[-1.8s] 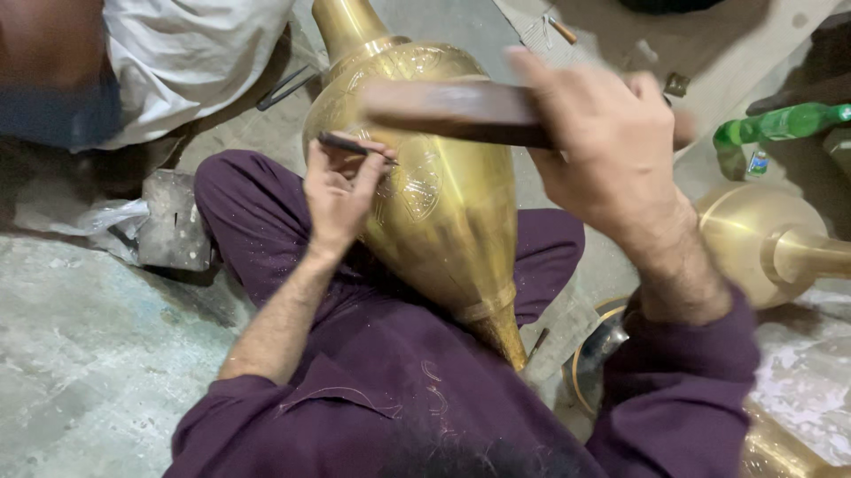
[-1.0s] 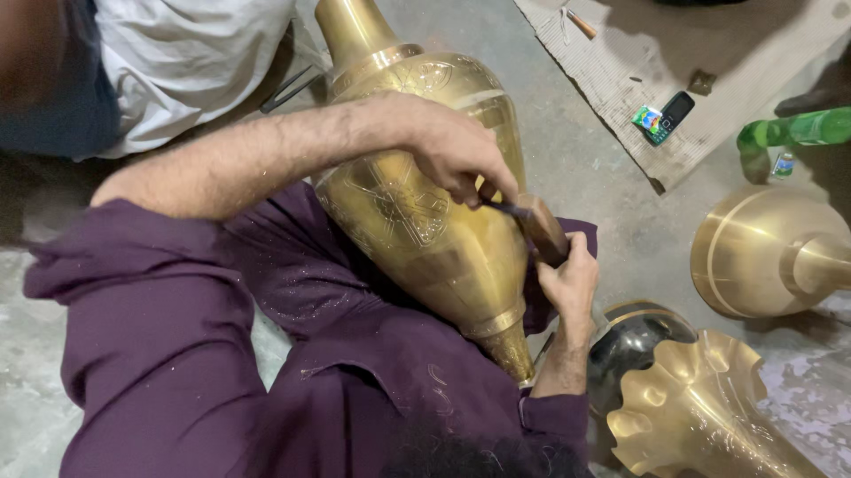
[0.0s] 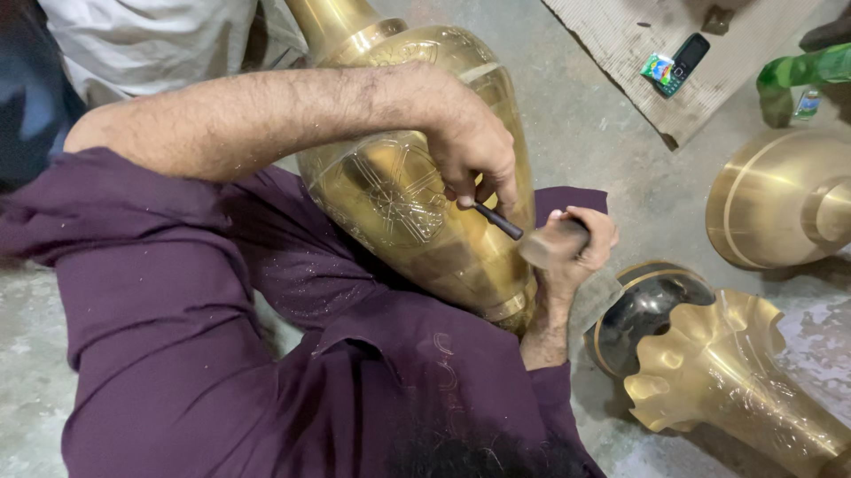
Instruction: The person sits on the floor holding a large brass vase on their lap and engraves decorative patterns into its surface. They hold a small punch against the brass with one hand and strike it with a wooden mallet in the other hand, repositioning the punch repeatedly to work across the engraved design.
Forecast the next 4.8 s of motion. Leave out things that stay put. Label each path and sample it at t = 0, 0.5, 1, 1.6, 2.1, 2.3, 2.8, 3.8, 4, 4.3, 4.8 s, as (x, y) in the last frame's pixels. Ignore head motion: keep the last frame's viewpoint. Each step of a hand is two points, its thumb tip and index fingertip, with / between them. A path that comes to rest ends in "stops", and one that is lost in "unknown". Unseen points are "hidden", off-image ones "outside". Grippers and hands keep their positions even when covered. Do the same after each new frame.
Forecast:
small dark metal punch: (495, 218) (500, 190) (495, 159) (468, 125) (425, 130) (412, 150) (415, 137) (449, 126) (463, 129) (486, 147) (500, 178)
wooden bar mallet: (558, 242) (611, 206) (615, 163) (635, 64) (552, 50) (518, 90) (552, 97) (600, 66) (589, 82) (564, 130) (592, 187)
left hand: (459, 211)/(500, 223) (463, 198)/(513, 188) (467, 176)/(503, 152) (452, 158)/(472, 113) (431, 153)/(426, 116) (419, 166)/(411, 144) (431, 154)/(414, 115) (440, 159)/(446, 106) (453, 161)/(470, 108) (462, 171)/(497, 132) (465, 192)/(519, 176)
right hand: (548, 215)/(573, 211) (553, 202)/(582, 186) (566, 176)/(600, 149) (582, 129)/(605, 90) (595, 77)/(580, 42) (555, 76)/(535, 54) (598, 115)/(577, 72) (601, 103)/(602, 62) (588, 125)/(599, 84) (570, 154)/(592, 128) (551, 183)/(577, 171)

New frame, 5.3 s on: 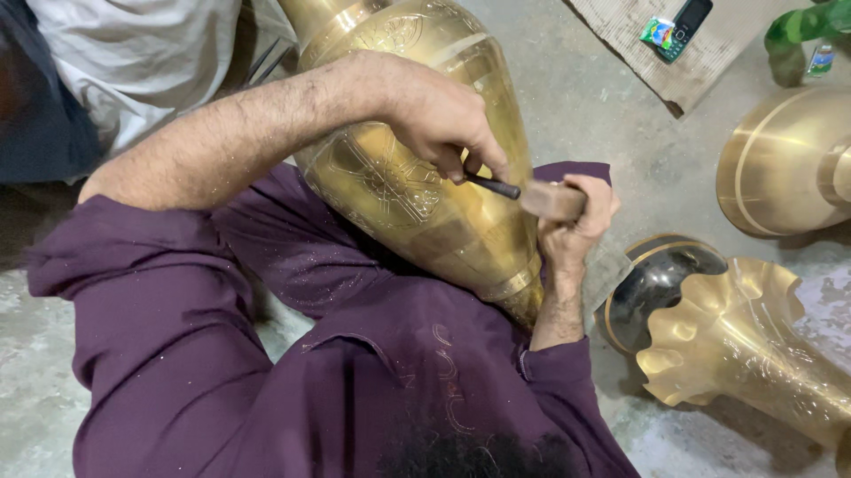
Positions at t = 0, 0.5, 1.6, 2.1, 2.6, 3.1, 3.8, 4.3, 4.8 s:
small dark metal punch: (491, 185) (483, 198) (491, 144) (487, 146) (481, 141) (391, 58) (491, 138) (493, 169) (491, 160)
wooden bar mallet: (557, 202) (591, 242) (601, 152) (576, 157) (614, 126) (650, 169) (553, 190) (566, 180) (583, 174)
left hand: (452, 188)/(505, 186) (443, 194)/(496, 203) (458, 165)/(501, 136) (452, 163)/(492, 139) (453, 161)/(490, 132) (385, 89)/(384, 38) (466, 159)/(492, 141) (459, 182)/(500, 171) (461, 174)/(501, 160)
right hand: (553, 186)/(572, 183) (553, 202)/(576, 199) (563, 166)/(594, 140) (564, 166)/(588, 141) (570, 154)/(594, 125) (582, 178)/(615, 154) (552, 213)/(567, 200) (558, 180)/(580, 169) (556, 185)/(582, 167)

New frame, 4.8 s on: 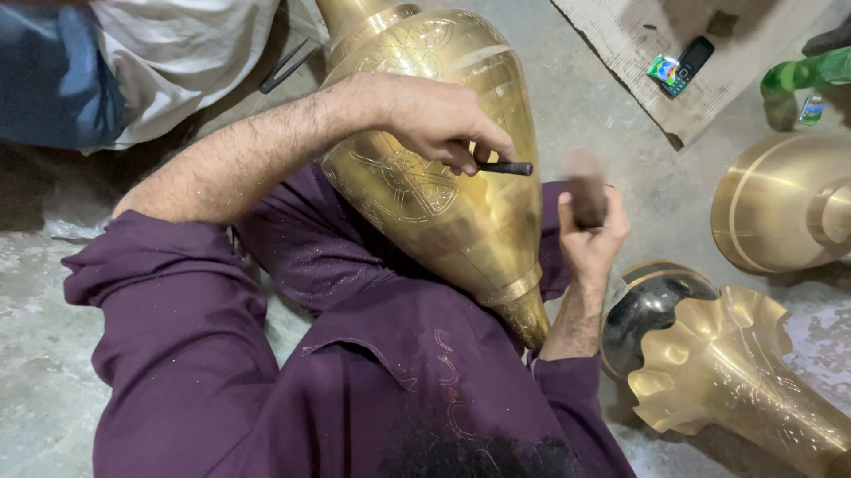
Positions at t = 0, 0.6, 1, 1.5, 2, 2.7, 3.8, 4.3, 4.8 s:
small dark metal punch: (501, 167) (499, 158) (495, 155) (493, 158) (506, 150) (506, 163) (499, 187) (493, 180) (396, 66)
wooden bar mallet: (586, 193) (594, 179) (636, 177) (564, 172) (555, 184) (618, 184) (591, 217) (558, 198) (607, 194)
left hand: (471, 178)/(511, 169) (469, 172)/(500, 156) (467, 172)/(503, 150) (459, 171)/(494, 154) (479, 169)/(516, 145) (474, 176)/(502, 160) (464, 194)/(503, 185) (460, 190)/(504, 183) (398, 96)/(404, 51)
right hand: (559, 201)/(586, 186) (568, 191)/(584, 183) (571, 187)/(590, 179) (566, 192)/(586, 178) (558, 212)/(571, 195) (567, 190)/(589, 181) (554, 206)/(571, 201) (552, 208)/(569, 200) (561, 204)/(575, 200)

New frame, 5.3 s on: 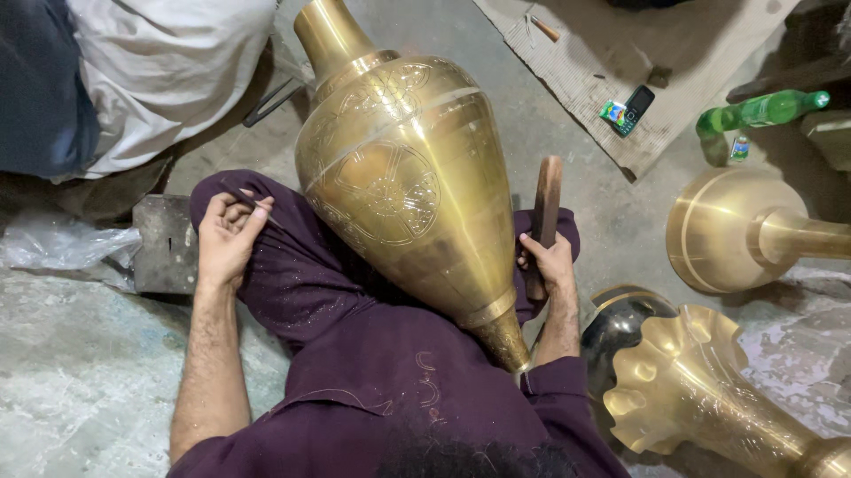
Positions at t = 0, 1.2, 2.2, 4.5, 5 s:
small dark metal punch: (255, 206) (371, 144) (272, 164) (394, 112) (396, 109)
left hand: (268, 195)/(252, 175) (386, 164)/(376, 138) (297, 177)/(271, 154) (401, 133)/(382, 95) (403, 132)/(385, 87)

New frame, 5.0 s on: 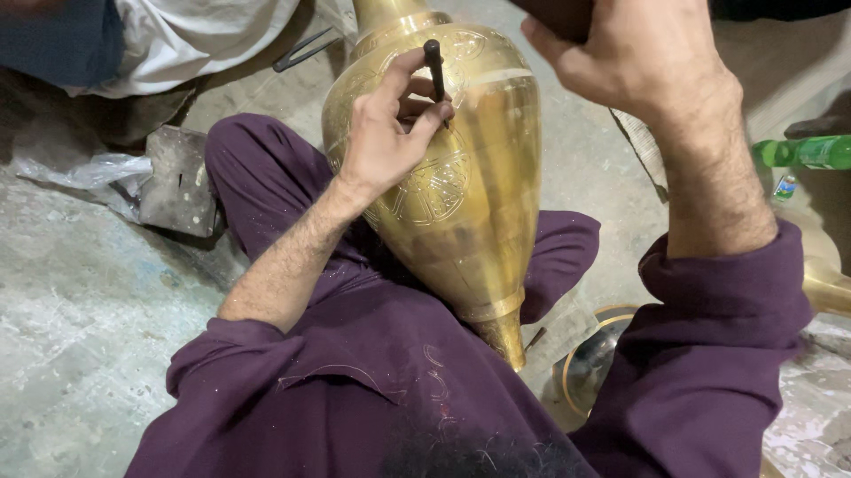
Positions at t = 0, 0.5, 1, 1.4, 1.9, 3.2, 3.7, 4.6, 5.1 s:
small dark metal punch: (437, 80) (446, 77) (464, 79) (470, 86) (474, 90) (498, 132) (493, 146) stops
wooden bar mallet: hidden (527, 16) (531, 40) (580, 33) (594, 32) (592, 163) (615, 193) (606, 181) (603, 178)
left hand: (440, 106)/(431, 54) (448, 104)/(438, 63) (456, 112)/(463, 53) (457, 117)/(473, 65) (462, 117)/(482, 64) (470, 147)/(521, 123) (461, 160)/(512, 147) stops

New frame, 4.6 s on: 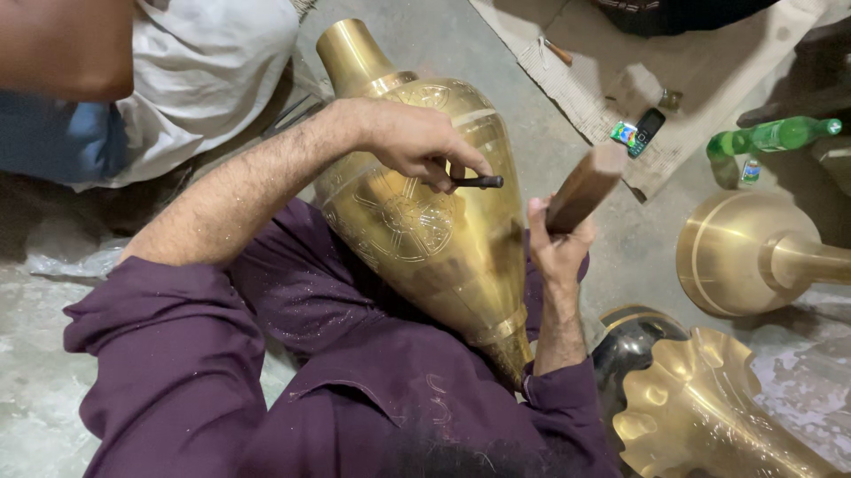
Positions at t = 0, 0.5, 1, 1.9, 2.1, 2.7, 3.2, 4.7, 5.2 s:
small dark metal punch: (476, 182) (474, 179) (476, 141) (471, 180) (469, 181) (468, 176) (460, 167) (422, 141) (427, 142)
wooden bar mallet: (582, 193) (579, 191) (602, 179) (585, 201) (552, 200) (567, 184) (526, 171) (519, 72) (506, 98)
left hand: (446, 195)/(494, 182) (446, 194)/(494, 177) (455, 163)/(497, 136) (446, 194)/(493, 180) (446, 196)/(492, 184) (440, 190)/(484, 168) (441, 183)/(479, 156) (422, 166)/(421, 117) (422, 167)/(427, 121)
right hand: (532, 202)/(547, 196) (535, 193)/(550, 191) (546, 195)/(566, 183) (538, 210)/(559, 197) (523, 204)/(555, 187) (529, 191)/(549, 183) (535, 187)/(555, 166) (537, 110)/(547, 69) (522, 112)/(535, 76)

